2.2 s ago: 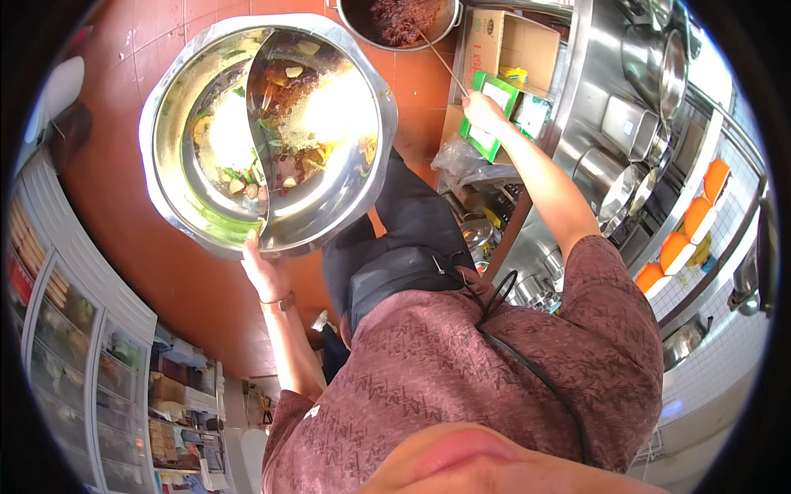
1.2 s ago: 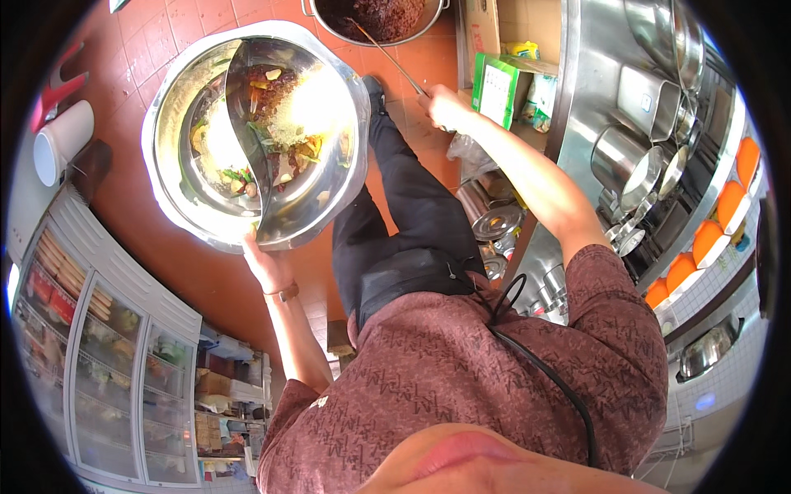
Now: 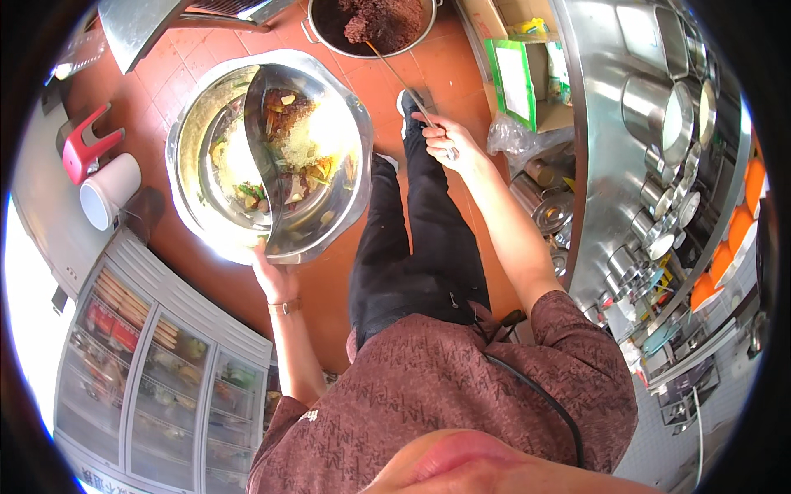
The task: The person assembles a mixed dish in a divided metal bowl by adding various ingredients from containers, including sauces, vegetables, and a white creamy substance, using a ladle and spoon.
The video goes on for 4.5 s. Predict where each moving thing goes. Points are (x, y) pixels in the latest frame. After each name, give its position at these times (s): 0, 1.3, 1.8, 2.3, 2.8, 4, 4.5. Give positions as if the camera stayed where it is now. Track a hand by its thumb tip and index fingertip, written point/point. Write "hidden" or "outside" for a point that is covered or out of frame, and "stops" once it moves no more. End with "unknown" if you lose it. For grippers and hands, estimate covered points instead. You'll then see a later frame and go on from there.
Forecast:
divided metal bowl: (269, 156) (281, 97) (281, 94) (273, 97) (274, 96) (273, 101) (270, 105)
long-handled metal ladle: (391, 69) (430, 107) (413, 134) (416, 109) (401, 124) (411, 116) (400, 138)
left hand: (256, 239)/(264, 228) (284, 147)/(292, 148) (282, 144)/(290, 144) (276, 143)/(283, 145) (273, 141)/(282, 142) (271, 145)/(278, 149) (271, 146)/(279, 151)
right hand: (433, 117)/(419, 116) (506, 225)/(499, 202) (495, 230)/(492, 205) (494, 230)/(493, 205) (492, 231)/(489, 206) (485, 236)/(485, 213) (470, 233)/(466, 212)

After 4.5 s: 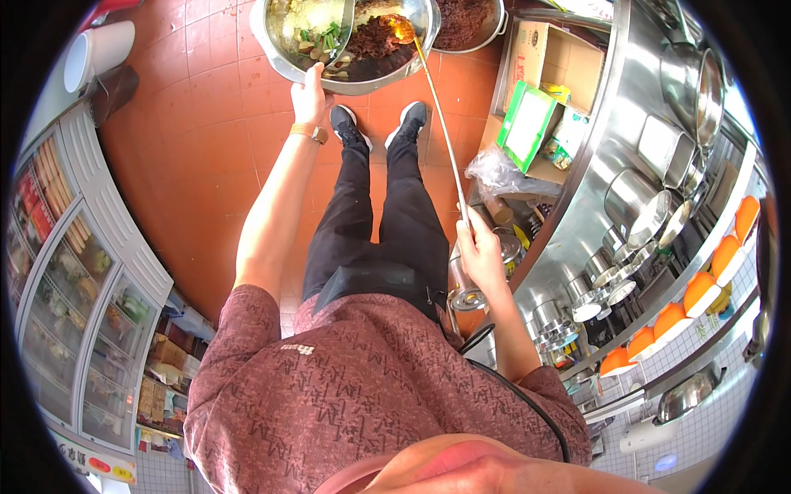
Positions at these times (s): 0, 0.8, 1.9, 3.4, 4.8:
divided metal bowl: (345, 30) (336, 35) (297, 19) (318, 17) (265, 51)
long-handled metal ladle: (441, 120) (433, 132) (470, 124) (515, 135) (472, 45)
left hand: (319, 64)/(322, 73) (313, 67)/(317, 73) (276, 74)/(283, 91) (276, 68)/(288, 83) (218, 172)/(233, 158)
right hand: (462, 223)/(463, 206) (478, 222)/(455, 215) (533, 241)/(525, 221) (577, 248)/(564, 228) (471, 88)/(468, 88)

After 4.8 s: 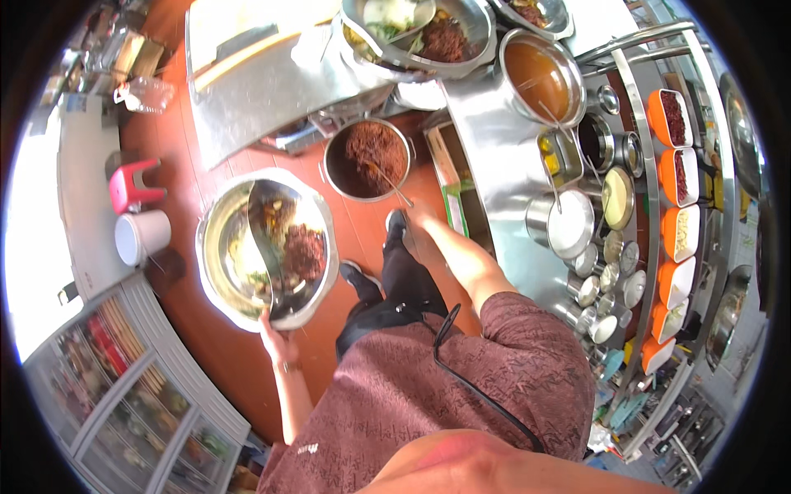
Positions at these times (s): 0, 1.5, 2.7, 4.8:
divided metal bowl: (267, 249) outside outside outside
pink cloth: hidden outside outside (264, 81)
left hand: (264, 315)/(271, 308) outside outside (334, 249)/(324, 247)
right hand: (404, 211)/(405, 210) outside outside (645, 456)/(648, 451)

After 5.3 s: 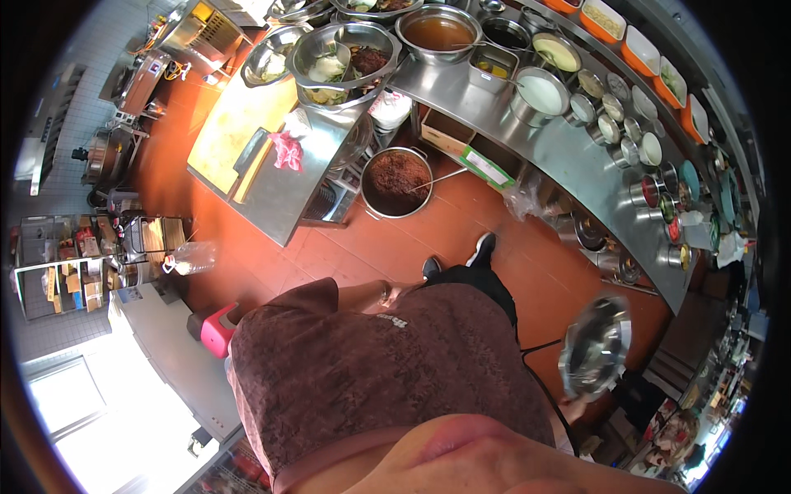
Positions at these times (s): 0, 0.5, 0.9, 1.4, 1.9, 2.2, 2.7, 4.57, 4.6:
divided metal bowl: (596, 348) (497, 417) (599, 374) (633, 309) (620, 224) (591, 207) (587, 217) (630, 212) (629, 211)
yellow corn slice: hidden hidden hidden hidden hidden hidden (664, 244) (654, 201) (654, 201)
left hand: (417, 274)/(408, 279) (407, 305)/(393, 304) (511, 301)/(500, 291) (605, 312)/(599, 316) (614, 258)/(613, 260) (620, 256)/(619, 262) (624, 265)/(624, 267) (641, 237)/(639, 237) (642, 237)/(640, 236)
right hand: (587, 386)/(582, 386) (516, 422)/(515, 422) (580, 398)/(580, 398) (615, 345)/(618, 341) (662, 287)/(652, 288) (671, 254)/(670, 250) (668, 247)/(667, 239) (676, 187)/(674, 183) (673, 188)/(672, 183)

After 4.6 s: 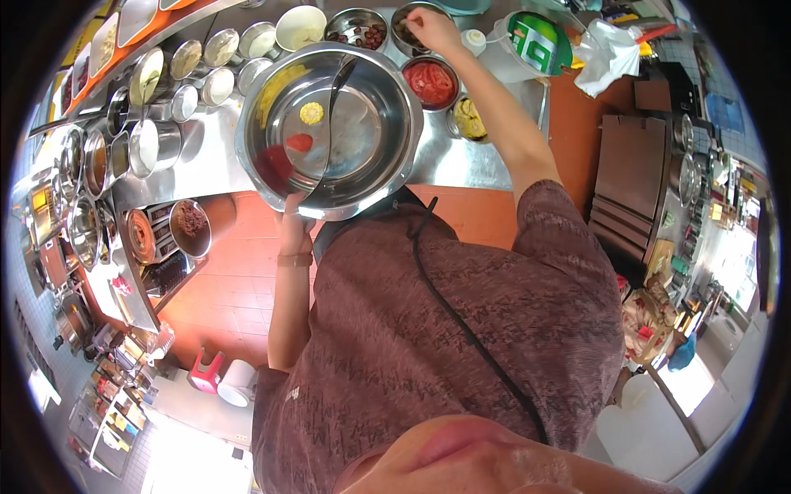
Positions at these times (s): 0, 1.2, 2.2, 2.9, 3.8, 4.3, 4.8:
divided metal bowl: (329, 130) (295, 150) (279, 170) (259, 185) (265, 186) (267, 189) (274, 187)
yellow corn slice: (311, 114) (274, 139) (258, 161) (239, 179) (244, 178) (244, 180) (253, 177)
red tomato slice: (299, 143) (279, 177) (266, 197) (251, 212) (257, 213) (257, 214) (264, 213)
brown dried longan: (407, 25) hidden (273, 169) (253, 193) (260, 191) (265, 192) (270, 193)
dark red date: hidden (346, 34) hidden (256, 228) (259, 226) (260, 229) (266, 226)
green cucumber slices: hidden hidden hidden (378, 81) (382, 69) (353, 67) (254, 196)
left hand: (300, 191)/(300, 190) (284, 218)/(288, 219) (274, 230)/(277, 232) (258, 249)/(261, 248) (263, 250)/(267, 251) (266, 246)/(269, 247) (270, 249)/(275, 248)
right hand: (406, 30)/(405, 23) (346, 39)/(343, 32) (326, 31)/(330, 29) (378, 74)/(381, 72) (384, 64)/(382, 64) (360, 64)/(355, 56) (268, 95)/(263, 89)

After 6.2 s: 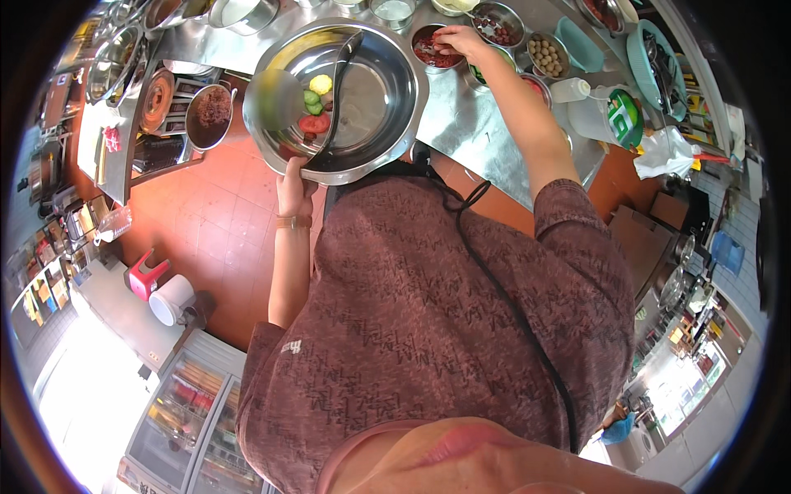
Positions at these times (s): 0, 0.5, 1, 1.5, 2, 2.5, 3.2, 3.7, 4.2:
divided metal bowl: (335, 100) (344, 93) (332, 93) (343, 49) outside (408, 4) outside outside outside
yellow corn slice: (321, 84) (332, 79) (328, 84) (334, 28) outside outside outside outside outside
red tomato slice: (314, 123) (318, 112) (306, 107) (311, 63) (364, 11) (370, 7) outside outside (379, 1)
green cucumber slices: (313, 103) (320, 91) (311, 89) (319, 43) outside outside outside outside outside
pinch of red goji berries: (439, 47) (366, 28) (305, 69) (300, 50) outside outside outside outside outside
left hand: (302, 158)/(303, 163) (303, 137)/(307, 142) (292, 134)/(299, 133) (288, 100)/(294, 104) (327, 38)/(333, 45) (328, 28)/(325, 34) (332, 11)/(336, 17) (346, 13)/(345, 17) (339, 17)/(346, 21)
right hand: (434, 39)/(432, 36) (372, 29)/(364, 27) (313, 71)/(308, 63) outside outside outside outside outside outside

